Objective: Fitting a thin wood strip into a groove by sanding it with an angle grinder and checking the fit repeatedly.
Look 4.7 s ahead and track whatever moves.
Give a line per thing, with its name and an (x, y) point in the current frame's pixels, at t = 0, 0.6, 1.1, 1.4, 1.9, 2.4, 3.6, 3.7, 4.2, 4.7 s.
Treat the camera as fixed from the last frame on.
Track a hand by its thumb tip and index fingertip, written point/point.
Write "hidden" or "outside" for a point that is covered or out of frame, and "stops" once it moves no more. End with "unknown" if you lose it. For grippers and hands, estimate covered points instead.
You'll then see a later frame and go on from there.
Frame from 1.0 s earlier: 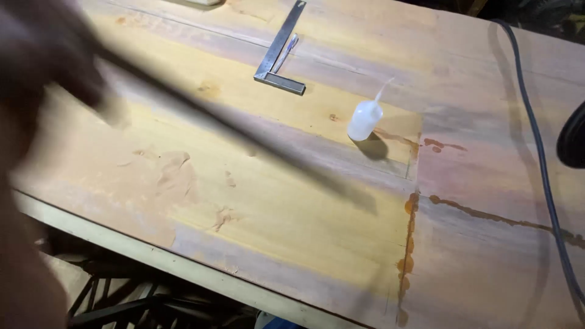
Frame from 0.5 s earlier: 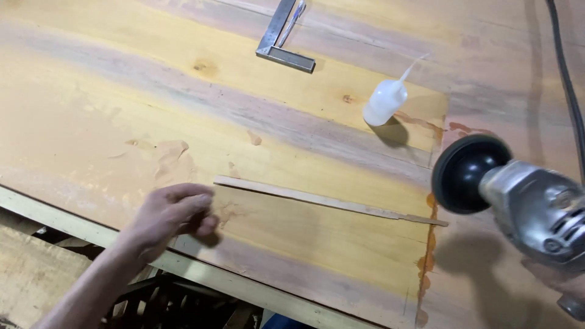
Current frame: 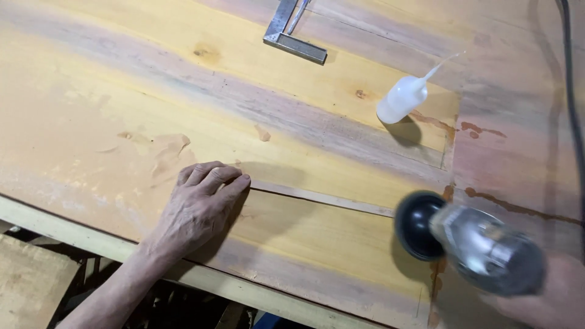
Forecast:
thin wood strip: (329, 200) (320, 197) (288, 191) (267, 187) (245, 183) (259, 185) (315, 196) (323, 196) (336, 189) (322, 158)
angle grinder with black sanding disc: hidden (422, 221) (367, 207) (337, 200) (307, 190) (331, 202) (437, 238) (452, 246) (497, 245) (369, 199)
left hand: (229, 197)/(247, 179) (234, 196)/(245, 182) (227, 201)/(241, 185) (218, 209)/(235, 179) (210, 201)/(216, 171) (213, 199)/(212, 167) (201, 197)/(225, 175) (202, 195)/(227, 175) (211, 195)/(230, 179) (207, 197)/(226, 181)

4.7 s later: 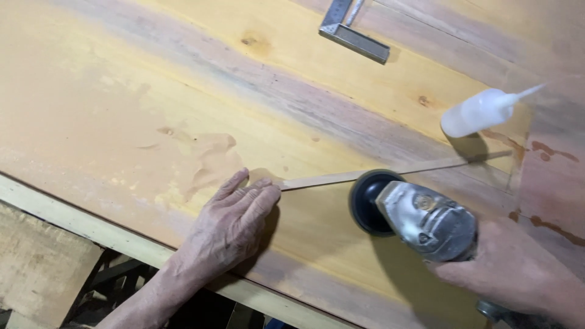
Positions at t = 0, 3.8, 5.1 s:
thin wood strip: (379, 171) (318, 217) (316, 215)
angle grinder with black sanding disc: (430, 222) (551, 270) (469, 272)
left hand: (257, 207)/(278, 192) (305, 217)/(303, 212) (307, 216)/(305, 215)
right hand: (437, 267)/(441, 246) (527, 317)/(551, 271) (489, 320)/(486, 299)

